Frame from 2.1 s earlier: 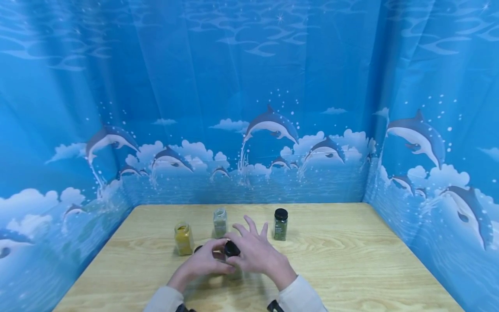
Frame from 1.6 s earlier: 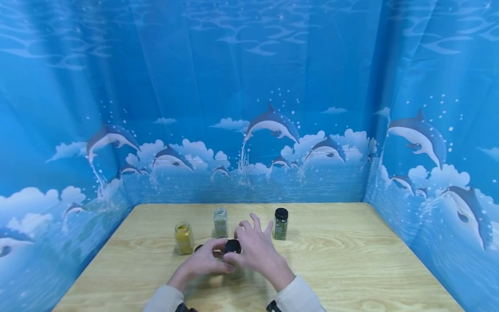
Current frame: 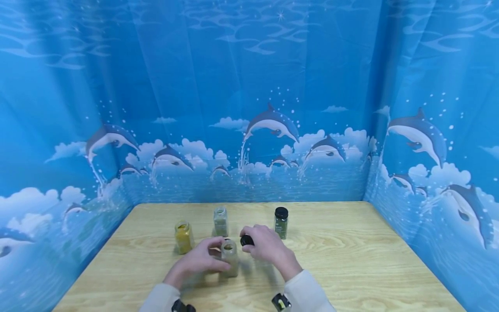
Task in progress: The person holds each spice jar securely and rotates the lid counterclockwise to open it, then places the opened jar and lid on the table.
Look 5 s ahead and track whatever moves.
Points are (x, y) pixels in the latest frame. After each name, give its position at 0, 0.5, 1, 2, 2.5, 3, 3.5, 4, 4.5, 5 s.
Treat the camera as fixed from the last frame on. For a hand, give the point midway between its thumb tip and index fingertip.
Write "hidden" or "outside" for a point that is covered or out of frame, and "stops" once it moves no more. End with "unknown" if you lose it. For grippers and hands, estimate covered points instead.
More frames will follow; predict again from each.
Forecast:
black screw lid: (247, 241) (246, 253) (243, 259) (245, 264) stops
left hand: (229, 261) (224, 260) (221, 259) (226, 254) (227, 255) (224, 244) (249, 222) (277, 216) (279, 219) (282, 225)
right hand: (240, 244) (242, 258) (238, 264) (245, 268) (245, 267) (247, 245) (278, 223) (294, 220) stops

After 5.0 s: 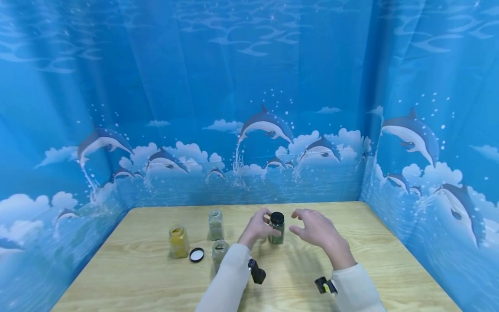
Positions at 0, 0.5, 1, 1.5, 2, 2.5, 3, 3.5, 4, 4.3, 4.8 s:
glass jar of dark green herbs: (277, 231) (279, 239) (280, 250) (279, 257) (277, 260) stops
black screw lid: (277, 218) (279, 225) (281, 236) (280, 242) stops
left hand: (277, 227) (279, 237) (279, 247) (280, 252) stops
right hand: (290, 225) (288, 227) (286, 228) (280, 234) (276, 240) (274, 242) (274, 245) stops

